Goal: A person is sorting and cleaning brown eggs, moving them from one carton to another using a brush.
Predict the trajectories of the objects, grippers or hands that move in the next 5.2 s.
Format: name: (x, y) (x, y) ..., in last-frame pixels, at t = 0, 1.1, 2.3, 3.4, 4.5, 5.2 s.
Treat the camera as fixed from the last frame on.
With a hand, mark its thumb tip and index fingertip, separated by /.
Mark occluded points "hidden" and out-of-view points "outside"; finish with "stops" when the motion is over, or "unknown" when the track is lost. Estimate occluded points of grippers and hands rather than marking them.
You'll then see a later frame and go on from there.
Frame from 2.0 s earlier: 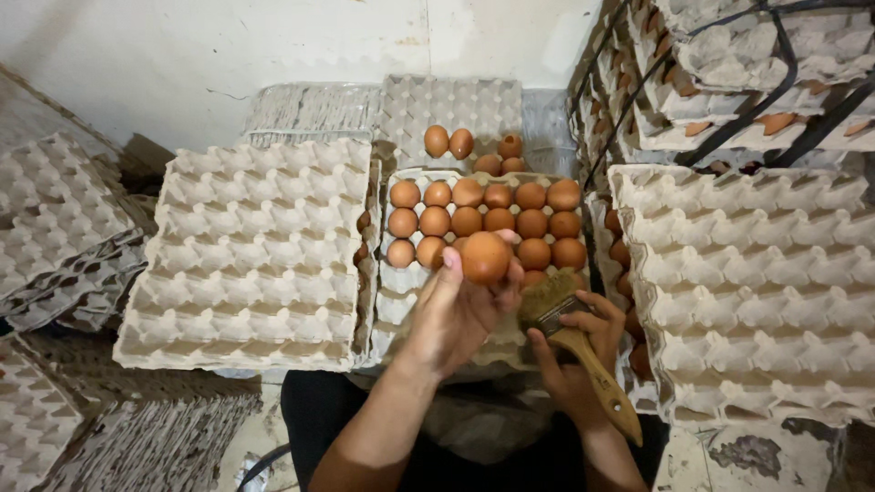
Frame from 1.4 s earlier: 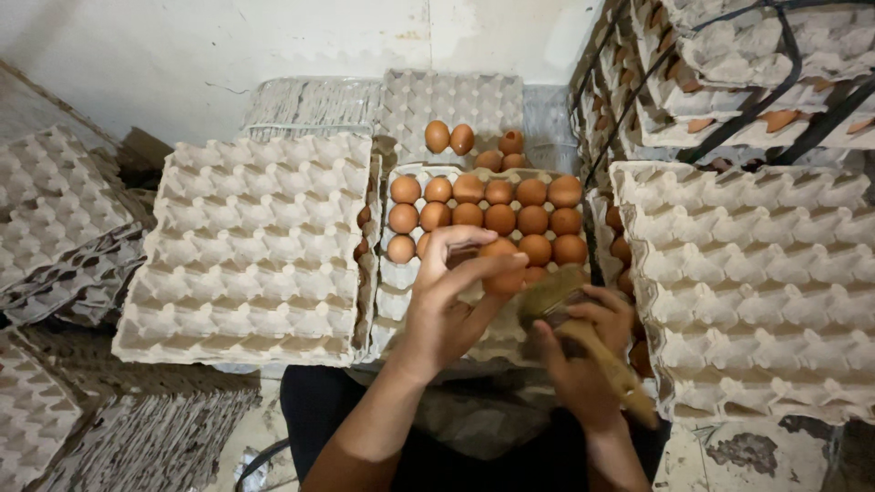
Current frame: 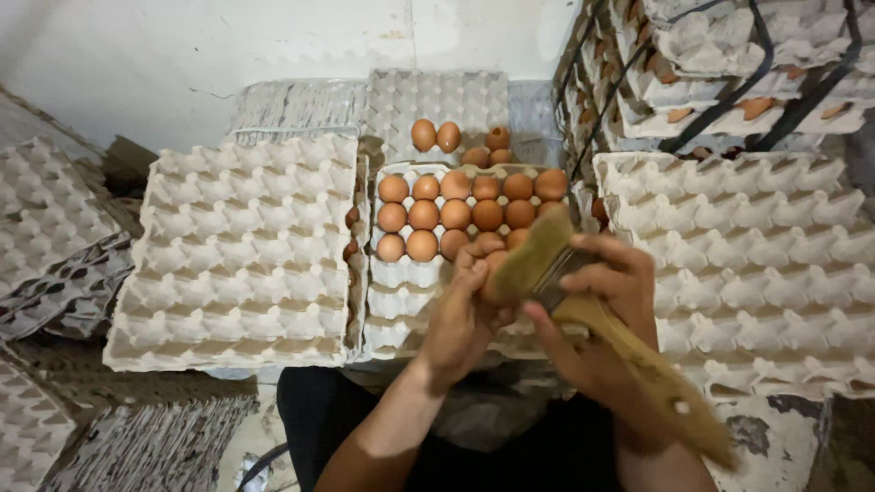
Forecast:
wooden paintbrush: (595, 321) (597, 332) (610, 350) (567, 356) (571, 354) (577, 355)
brown egg: (492, 276) hidden (453, 277) stops
left hand: (483, 264)/(493, 249) (490, 254)/(522, 241) (459, 294)/(452, 275) (461, 296)/(456, 275) (153, 277)/(149, 288) (146, 281)/(128, 267)
right hand: (531, 304)/(564, 287) (525, 330)/(549, 325) (550, 332)/(571, 345) (514, 348)/(539, 330) (530, 351)/(550, 331) (550, 349)/(554, 328)

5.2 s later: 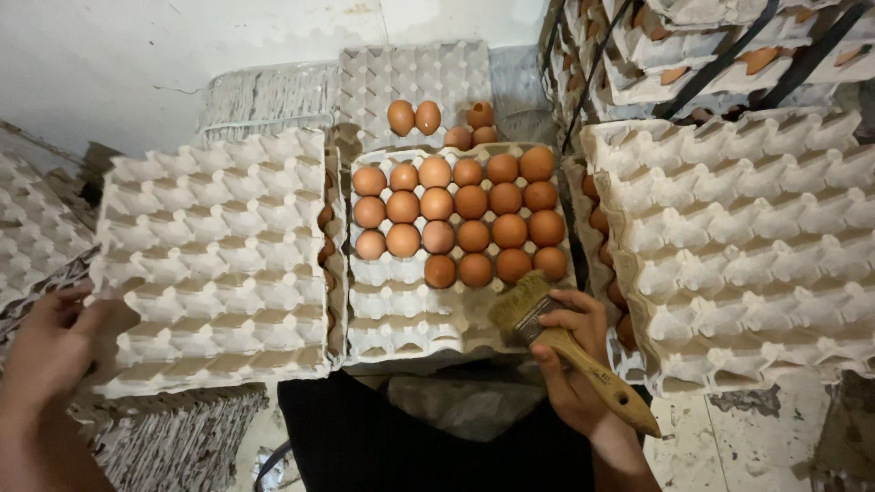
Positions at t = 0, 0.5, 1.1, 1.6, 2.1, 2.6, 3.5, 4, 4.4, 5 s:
empty cardboard egg tray: (216, 258) (216, 260) (211, 212) (411, 41) (423, 82) (435, 88) (416, 93) stops
brown egg: hidden hidden hidden (316, 326) (316, 326) (316, 326) (317, 325) (318, 325) (304, 314) (462, 257)
left hand: (112, 303)/(93, 289) (118, 293)/(110, 288) (76, 230)/(67, 218) (324, 55)/(305, 90) (370, 88)/(340, 91) (374, 83)/(364, 98) (310, 350)/(329, 309) (304, 346)/(320, 300) (294, 325)/(294, 294) (478, 291)/(454, 234)
right hand: (541, 346)/(545, 321) (542, 344)/(546, 323) (543, 344)/(546, 323) (542, 346)/(547, 327) (544, 344)/(549, 324) (541, 342)/(546, 325) (506, 354)/(540, 326) (513, 343)/(542, 322) stops

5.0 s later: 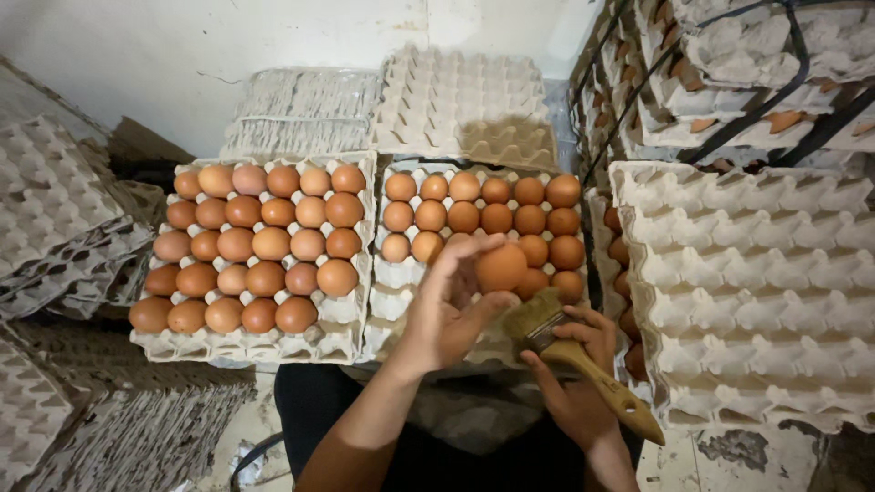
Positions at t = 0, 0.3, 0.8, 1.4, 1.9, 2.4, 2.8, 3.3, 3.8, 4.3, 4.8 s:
wooden paintbrush: (576, 359) (583, 355) (616, 338) (595, 338) (616, 349) (641, 348) (599, 360) (595, 352) (663, 345) (660, 345) (649, 342)
brown egg: (499, 267) (470, 260) (499, 291) (481, 292) (486, 299) (492, 296) (491, 293) (495, 296) (486, 302) (416, 266) (425, 278)
left hand: (511, 300)/(495, 243) (453, 257)/(465, 225) (490, 289)/(512, 272) (469, 292)/(485, 264) (494, 314)/(493, 273) (483, 311)/(487, 266) (475, 293)/(501, 267) (472, 290)/(507, 275) (507, 322)/(480, 291) (431, 284)/(407, 247) (429, 296)/(423, 268)
right hand: (527, 353)/(559, 336) (531, 347)/(564, 332) (542, 322)/(581, 288) (530, 323)/(567, 305) (543, 321)/(584, 306) (571, 311)/(613, 309) (530, 336)/(570, 319) (528, 328)/(567, 314) (600, 308)/(649, 302) (595, 317)/(639, 306) (584, 317)/(624, 304)

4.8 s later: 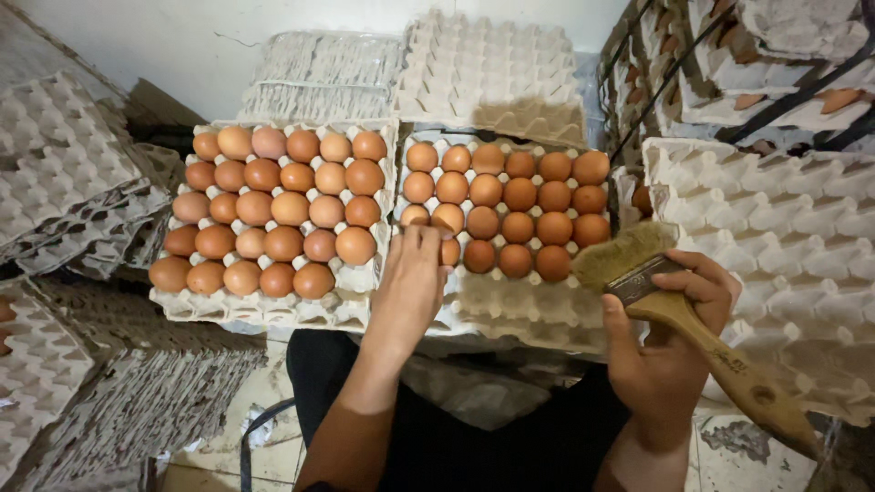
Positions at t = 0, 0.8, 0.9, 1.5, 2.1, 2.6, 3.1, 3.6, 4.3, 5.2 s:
wooden paintbrush: (684, 321) (667, 321) (669, 320) (653, 320) (668, 321) (683, 325) (695, 340) (639, 297) (634, 302) (661, 313)
brown egg: (355, 245) (356, 246) (357, 246) (456, 244) (520, 246) (513, 251) (508, 251) (518, 256) (524, 236) (533, 249)
left hand: (448, 269)/(443, 240) (354, 274)/(351, 222) (358, 275)/(364, 230) (487, 274)/(449, 197) (546, 273)/(508, 224) (497, 262)/(525, 210) (479, 231)/(524, 220) (519, 247)/(536, 230) (497, 223)/(536, 206) (537, 275)/(537, 216)
right hand: (615, 294)/(659, 281) (602, 298)/(645, 286) (606, 299)/(646, 285) (594, 299)/(636, 285) (609, 300)/(653, 286) (619, 295)/(671, 284) (615, 297)/(676, 290) (566, 274)/(609, 257) (549, 296)/(586, 269) (578, 299)/(624, 276)

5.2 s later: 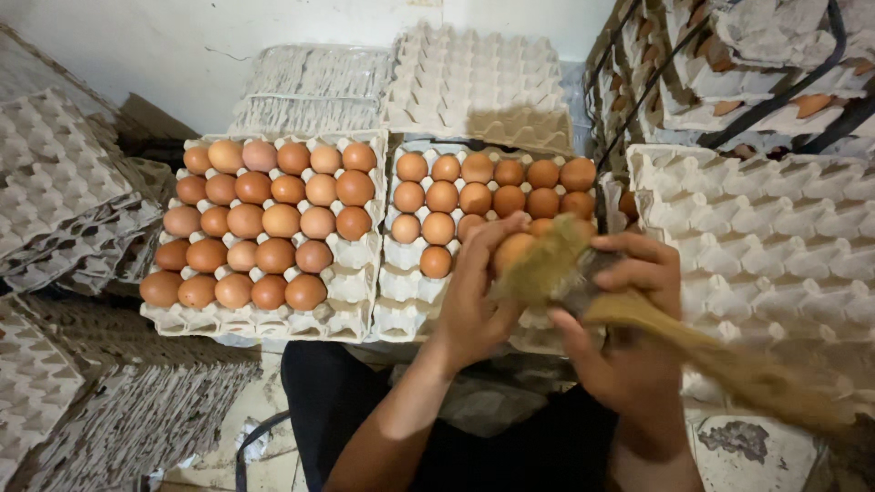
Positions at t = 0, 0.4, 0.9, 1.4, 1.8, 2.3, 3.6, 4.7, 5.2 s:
wooden paintbrush: (640, 317) (632, 287) (686, 294) (672, 305) (668, 310) (664, 316) (647, 307) (673, 358) (664, 330)
brown egg: (517, 257) (521, 266) (440, 251) (399, 258) stops
brown egg: (353, 223) (353, 223) (353, 223) (353, 223) (353, 223) (354, 221) (509, 243) (519, 268) (522, 279)
left hand: (522, 282)/(520, 224) (544, 284)/(530, 234) (459, 268)/(444, 234) (396, 276)/(394, 239) (395, 276)/(393, 231) (380, 218)/(341, 204) (543, 268)/(517, 219) (535, 296)/(525, 251) (537, 306)/(523, 253)
right hand: (561, 305)/(604, 282) (579, 257)/(621, 249) (616, 265)/(664, 258) (605, 275)/(647, 270) (600, 286)/(647, 271) (600, 292)/(644, 278) (590, 295)/(628, 277) (581, 332)/(646, 310) (596, 273)/(654, 284)

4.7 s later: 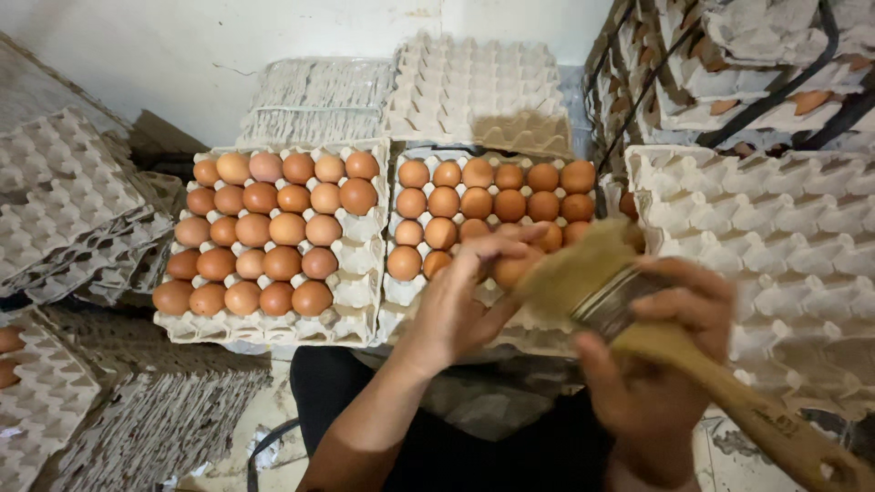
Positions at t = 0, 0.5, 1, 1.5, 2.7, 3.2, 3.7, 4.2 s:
wooden paintbrush: (670, 353) (661, 326) (617, 317) (614, 339) (637, 312) (640, 321) (762, 293) (778, 314)
brown egg: (517, 268) (520, 278) (505, 277) (511, 267) (524, 244) (528, 249) (536, 258) (582, 306)
left hand: (536, 296)/(523, 252) (537, 305)/(522, 254) (481, 251)/(526, 276) (492, 251)/(522, 243) (505, 234)/(538, 226) (514, 233)/(539, 227) (538, 260)/(541, 228) (583, 326)/(581, 286)
right hand: (579, 330)/(642, 306) (593, 272)/(650, 281) (551, 303)/(583, 275) (535, 330)/(562, 297) (550, 310)/(587, 276) (556, 305)/(595, 279) (678, 236)/(705, 252) (687, 268)/(756, 263)

